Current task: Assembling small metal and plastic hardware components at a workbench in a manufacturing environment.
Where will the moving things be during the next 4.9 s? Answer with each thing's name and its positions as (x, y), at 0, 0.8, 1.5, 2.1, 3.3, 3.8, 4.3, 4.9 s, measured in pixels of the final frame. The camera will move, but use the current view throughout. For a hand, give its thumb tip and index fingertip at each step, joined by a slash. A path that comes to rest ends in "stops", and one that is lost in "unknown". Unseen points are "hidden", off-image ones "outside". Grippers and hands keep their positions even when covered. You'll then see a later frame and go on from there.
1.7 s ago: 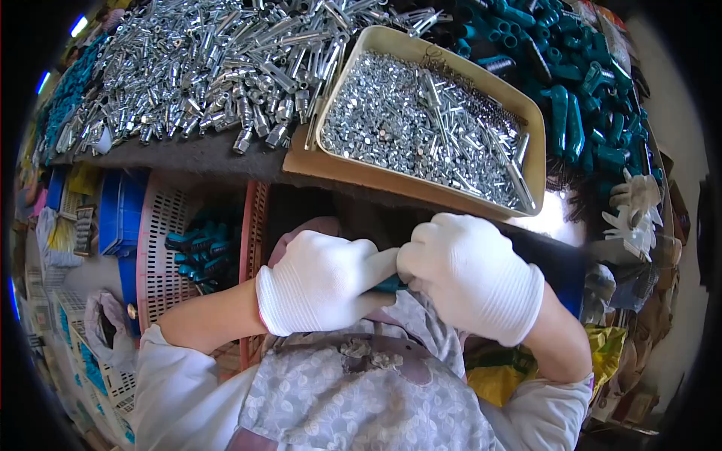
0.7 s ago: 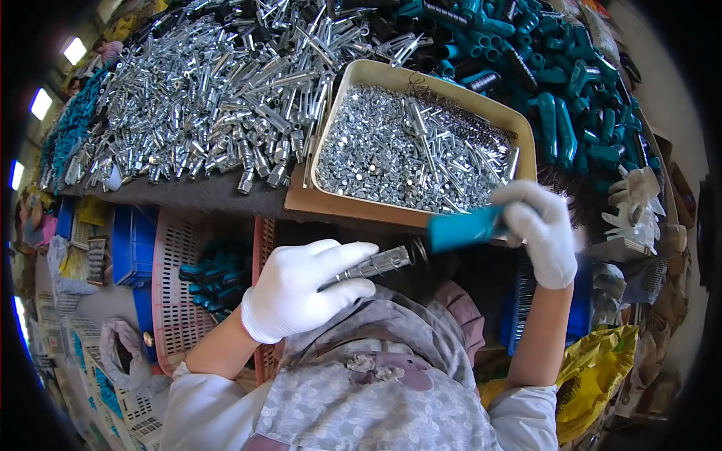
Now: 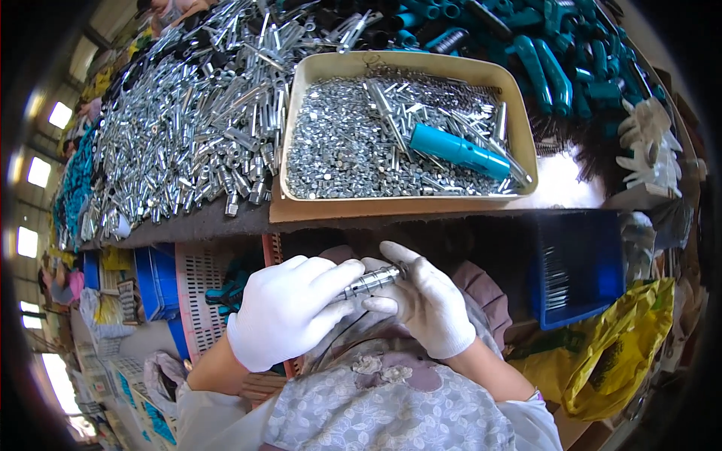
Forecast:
metal valve assembly with spring: (367, 283) (380, 295) (367, 311) (360, 287) (384, 286) (370, 314) (377, 308) (375, 308)
left hand: (346, 310)/(356, 267) (341, 322)/(359, 301) (350, 322)/(371, 302) (330, 285)/(350, 266) (375, 292)/(384, 276) (360, 337)/(367, 313) (369, 328)/(372, 304) (369, 329)/(371, 296)
right hand: (423, 257)/(383, 248) (422, 285)/(383, 268) (394, 277)/(397, 278) (389, 262)/(387, 268) (422, 258)/(411, 262) (398, 278)/(381, 285) (411, 281)/(390, 281) (411, 287)/(389, 279)

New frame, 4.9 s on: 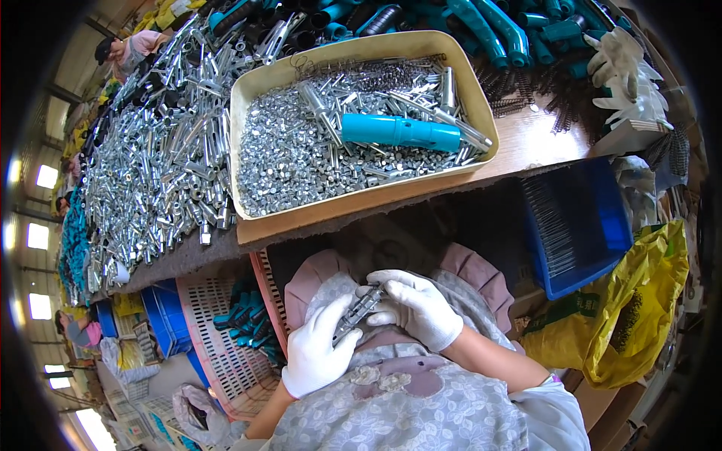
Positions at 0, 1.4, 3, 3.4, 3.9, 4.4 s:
left hand: (356, 332)/(350, 299) (350, 345)/(369, 310) stops

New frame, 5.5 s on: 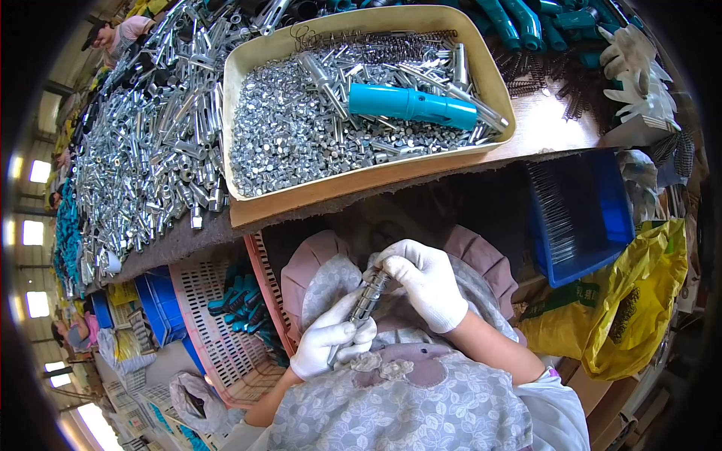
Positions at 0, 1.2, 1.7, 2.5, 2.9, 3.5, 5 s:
teal plastic tool housing: (413, 106) (413, 106) (417, 111) (464, 234) (433, 277) (389, 274) (373, 299)
metal valve assembly with spring: (364, 303) (361, 296) (359, 288) (374, 234) (374, 253) hidden hidden
left hand: (349, 328)/(372, 291) (369, 311)/(355, 288) (363, 307)/(348, 288) (361, 257)/(358, 235) (354, 269)/(361, 246) (367, 291)/(367, 272) (388, 314)/(375, 268)
right hand: (385, 262)/(378, 265) (394, 263)/(384, 263) (461, 109)/(464, 84) (500, 279)/(500, 252) (472, 313)/(469, 287) (441, 314)/(442, 288) (363, 284)/(351, 245)

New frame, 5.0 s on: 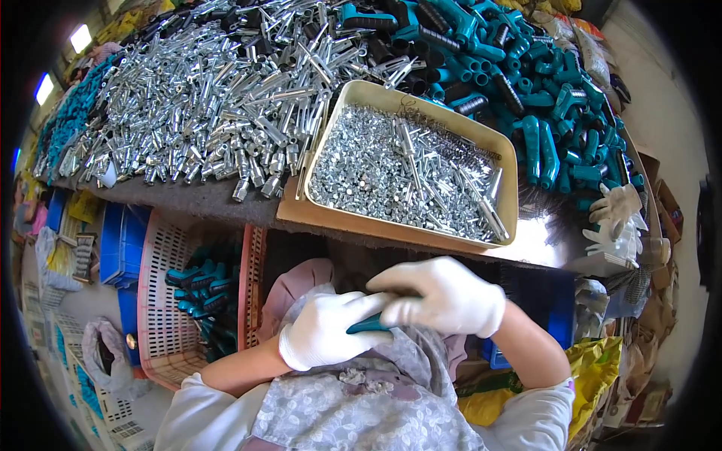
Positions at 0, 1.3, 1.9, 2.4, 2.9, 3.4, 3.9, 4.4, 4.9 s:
teal plastic tool housing: (370, 324) (370, 330) (382, 332) (369, 293) (358, 291) (352, 290) (366, 315) (356, 307) (335, 311)
metal valve assembly with spring: hidden hidden hidden (375, 294) (361, 288) (357, 292) hidden hidden hidden
left hand: (384, 337)/(392, 298) (380, 342)/(383, 313) (379, 351)/(389, 319) (364, 313)/(366, 278) (347, 309)/(350, 276) (345, 310)/(349, 273) (372, 329)/(388, 281) (360, 320)/(370, 273) (350, 329)/(347, 278)
right hand: (390, 304)/(383, 275) (396, 333)/(399, 326) (389, 348)/(395, 325) (371, 226)/(379, 217) (365, 169)/(365, 166) (387, 197)/(392, 194) (378, 306)/(388, 300) (369, 323)/(369, 299) (362, 318)/(341, 296)

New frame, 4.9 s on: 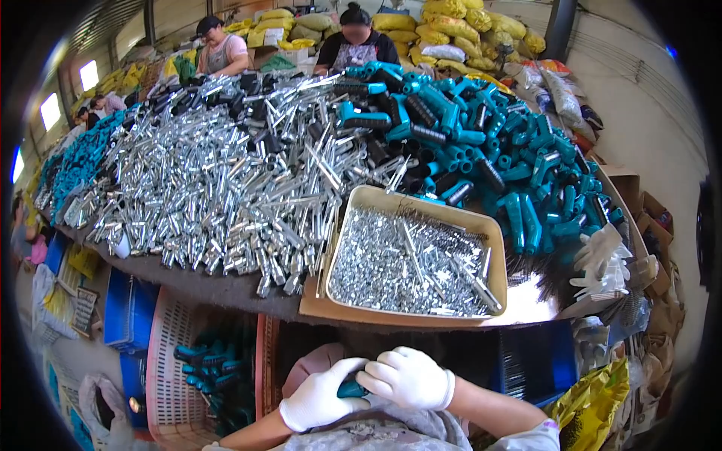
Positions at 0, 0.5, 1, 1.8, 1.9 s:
teal plastic tool housing: (352, 388) (368, 376) (367, 353) (377, 342) (375, 340)
left hand: (370, 402)/(364, 359) (361, 393)/(363, 370) (361, 377)/(354, 346) (364, 363)/(373, 339) (364, 363)/(370, 335)
right hand: (380, 392)/(360, 375) (380, 284)/(383, 277) (409, 266)/(407, 259) (374, 352)/(389, 334) (372, 350)/(387, 330)

